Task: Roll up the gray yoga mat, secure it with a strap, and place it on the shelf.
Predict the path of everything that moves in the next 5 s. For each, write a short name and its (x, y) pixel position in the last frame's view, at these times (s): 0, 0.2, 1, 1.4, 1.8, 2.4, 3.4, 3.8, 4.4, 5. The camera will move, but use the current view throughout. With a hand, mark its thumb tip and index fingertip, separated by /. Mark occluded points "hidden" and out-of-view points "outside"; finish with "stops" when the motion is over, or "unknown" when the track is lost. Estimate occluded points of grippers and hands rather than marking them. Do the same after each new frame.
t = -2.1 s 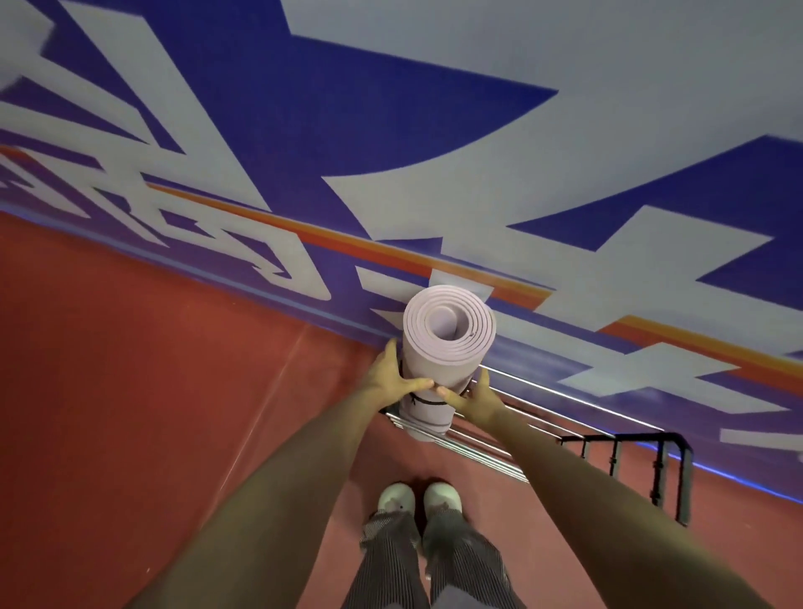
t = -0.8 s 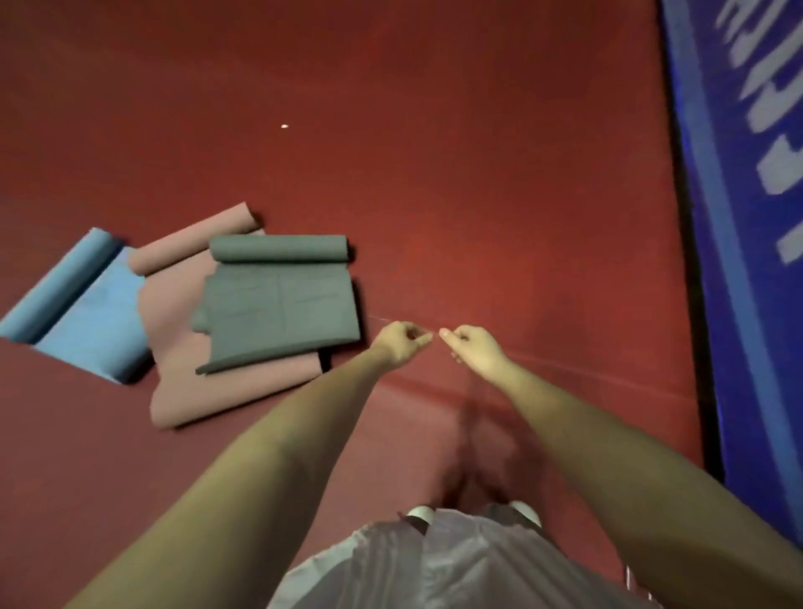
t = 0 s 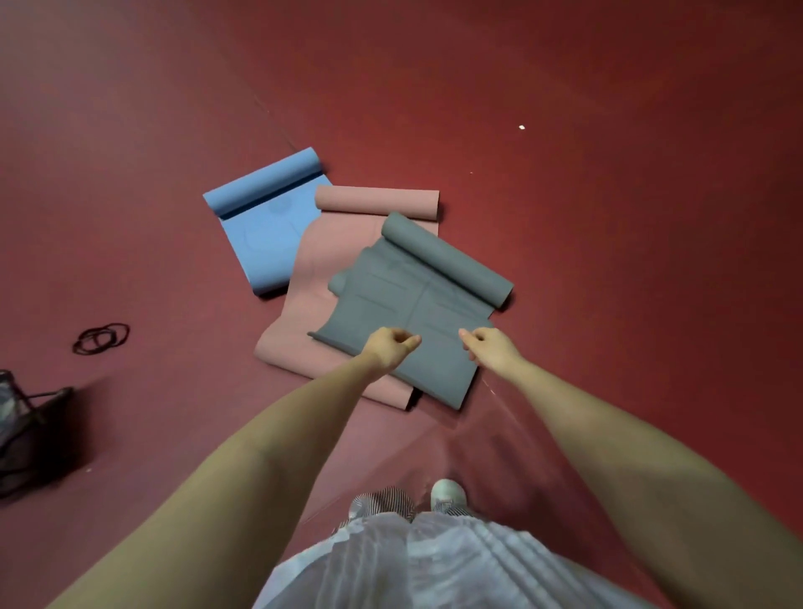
gray yoga mat: (414, 310) (414, 310) (414, 310) (411, 297) (406, 301) (391, 295) (408, 608) outside (413, 563) (410, 529)
left hand: (418, 341)/(413, 349) (400, 314)/(396, 325) (350, 259)/(349, 264) (360, 284)/(342, 288) (355, 285)/(347, 285) (355, 251)/(349, 249) (425, 441)/(436, 421) (432, 540)/(455, 507) (316, 570)/(331, 553) (336, 578)/(346, 544)
right hand: (459, 329)/(465, 351) (428, 303)/(436, 323) (369, 246)/(376, 250) (382, 279)/(397, 263) (387, 275)/(408, 271) (395, 247)/(411, 256) (444, 561)/outside outside outside (299, 586)/(306, 597)

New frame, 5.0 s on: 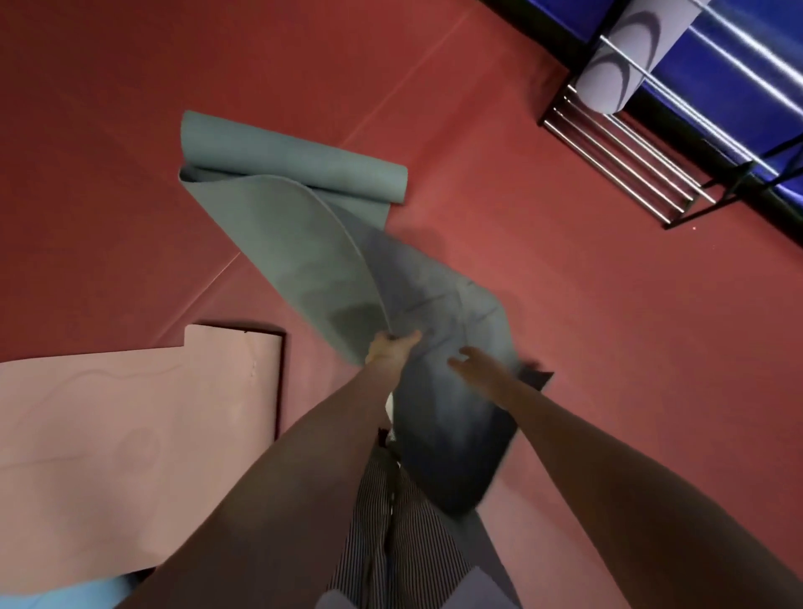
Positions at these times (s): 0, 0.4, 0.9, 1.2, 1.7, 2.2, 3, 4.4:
gray yoga mat: (376, 276) (359, 278) (352, 297) (338, 295) (287, 314) (242, 350) (223, 353) (315, 308)
left hand: (428, 323)/(403, 333) (389, 339)/(346, 318) (351, 339)/(343, 344) (345, 387)/(345, 391) (294, 436)/(297, 430) (214, 425)/(239, 423) (167, 483)/(194, 450) (284, 378)/(280, 379)
right hand: (449, 365)/(458, 356) (426, 372)/(428, 377) (400, 396)/(409, 394) (392, 361)/(404, 337) (298, 374)/(274, 299) (257, 403)/(261, 345) (258, 402)/(249, 340) (388, 352)/(391, 335)

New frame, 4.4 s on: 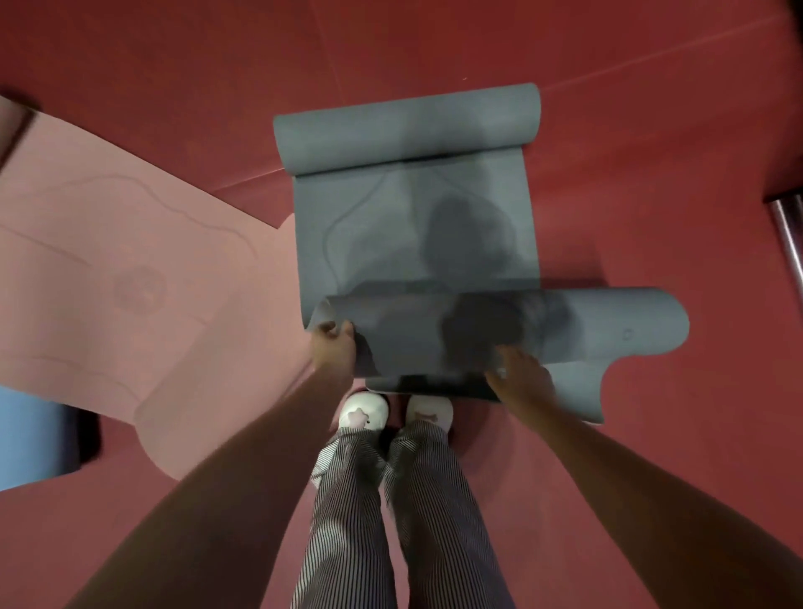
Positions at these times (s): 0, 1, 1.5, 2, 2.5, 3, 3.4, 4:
gray yoga mat: (433, 264) (456, 289) (449, 314) (461, 327) (437, 442) (413, 539) (398, 576) (308, 596)
left hand: (350, 324)/(342, 321) (426, 399)/(419, 389) (415, 397)/(412, 392) (402, 426)/(402, 423) (323, 559)/(322, 540) outside outside outside
right hand: (487, 369)/(497, 348) (440, 387)/(441, 377) (436, 401)/(444, 395) (428, 432)/(444, 428) (360, 575)/(381, 566) outside outside outside

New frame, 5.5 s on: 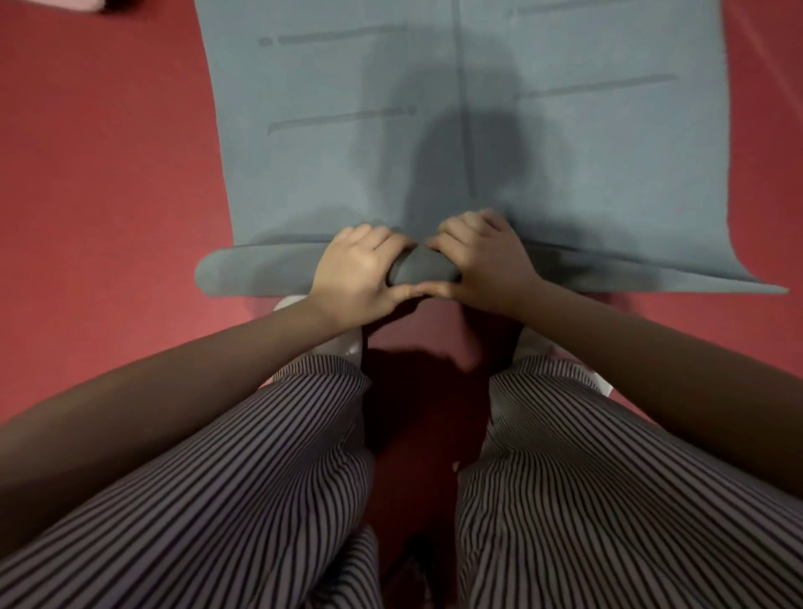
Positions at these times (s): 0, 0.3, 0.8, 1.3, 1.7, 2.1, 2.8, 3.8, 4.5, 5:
left hand: (433, 281)/(406, 243) (429, 296)/(401, 291) (399, 267)/(393, 256) (423, 302)/(405, 300) (417, 284)/(409, 281) (433, 296)/(418, 289) (429, 290)/(427, 278) (435, 297)/(440, 271) (434, 294)/(435, 269) (438, 298)/(463, 272)
right hand: (409, 278)/(436, 245) (434, 301)/(434, 267) (421, 268)/(426, 261) (420, 315)/(422, 295) (431, 304)/(444, 291) (431, 288)/(436, 284) (452, 290)/(460, 279) (480, 289)/(499, 281) (489, 286)/(515, 273) (488, 283)/(512, 273)

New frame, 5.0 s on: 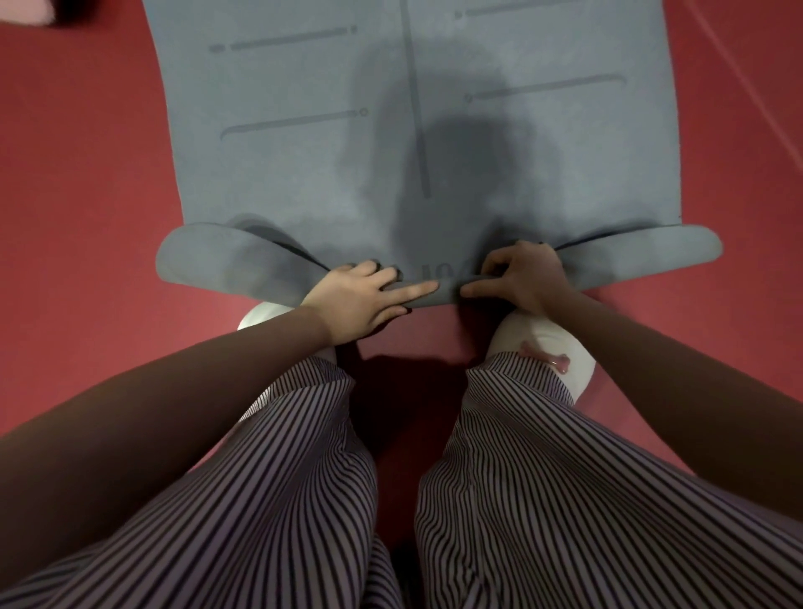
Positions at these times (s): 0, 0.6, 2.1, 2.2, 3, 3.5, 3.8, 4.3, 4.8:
left hand: (407, 303)/(431, 276) (406, 299)/(431, 273) (414, 296)/(428, 268) (413, 295)/(427, 267) (390, 283)/(370, 274) (330, 282)/(310, 269) (327, 291)/(315, 278) (329, 286)/(319, 286) (329, 285)/(313, 275)
right hand: (458, 286)/(482, 275) (500, 279)/(521, 273) (540, 273)/(553, 268) (532, 263)/(562, 261) (530, 256)/(563, 256) (534, 256)/(568, 256) (538, 258)/(565, 257) (530, 259)/(556, 250) (532, 257)/(562, 256)

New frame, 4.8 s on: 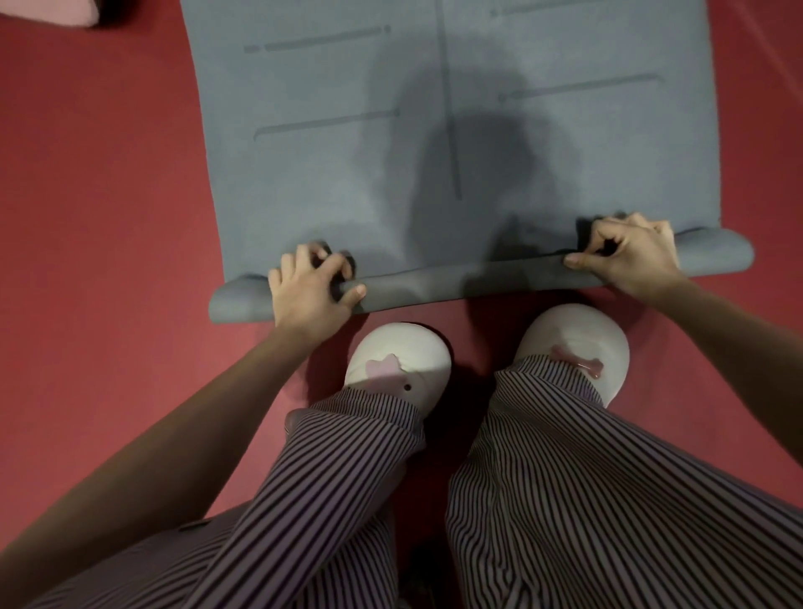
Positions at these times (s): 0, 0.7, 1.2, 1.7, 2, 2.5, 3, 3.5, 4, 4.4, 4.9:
gray yoga mat: (458, 144) (455, 145) (455, 150) (457, 144) (454, 148) (458, 143) (455, 141) (461, 144) (463, 139) (464, 137) (462, 127)
left hand: (358, 285)/(341, 274) (399, 304)/(406, 278) (403, 308)/(415, 289) (396, 288)/(381, 286) (402, 291)/(380, 288) (407, 281)/(381, 274) (405, 286)/(385, 271) (406, 283)/(390, 269) (409, 288)/(382, 271) (404, 285)/(387, 264) (397, 275)/(386, 253)
right hand: (563, 259)/(596, 259) (560, 275)/(593, 268) (571, 284)/(562, 275) (562, 266)/(585, 264) (560, 260)/(588, 262) (574, 239)/(594, 249) (579, 240)/(609, 251) (579, 229)/(608, 219) (599, 231)/(616, 248) (581, 263)/(611, 244) (583, 234)/(600, 225)

